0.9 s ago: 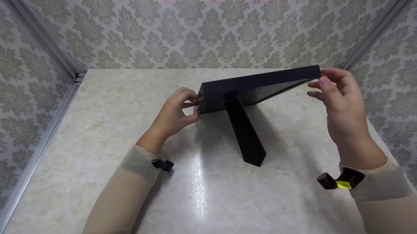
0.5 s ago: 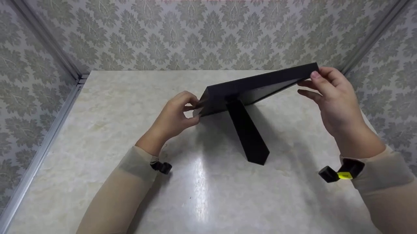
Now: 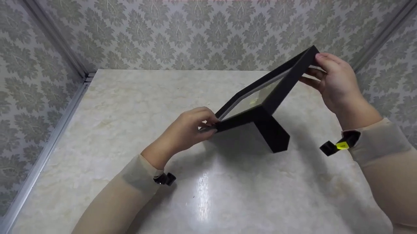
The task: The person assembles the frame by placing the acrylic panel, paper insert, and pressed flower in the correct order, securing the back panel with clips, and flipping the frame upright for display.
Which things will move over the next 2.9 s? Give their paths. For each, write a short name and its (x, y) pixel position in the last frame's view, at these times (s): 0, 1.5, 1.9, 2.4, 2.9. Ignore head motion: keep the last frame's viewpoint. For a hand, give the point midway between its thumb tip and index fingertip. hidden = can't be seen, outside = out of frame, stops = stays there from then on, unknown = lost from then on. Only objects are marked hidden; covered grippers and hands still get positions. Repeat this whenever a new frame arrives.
black picture frame with pressed flowers: (262, 96) (265, 106) (264, 107) (264, 104) (262, 99)
left hand: (213, 128) (218, 94) (227, 92) (215, 100) (209, 111)
right hand: (305, 56) (329, 95) (311, 98) (325, 88) (325, 64)

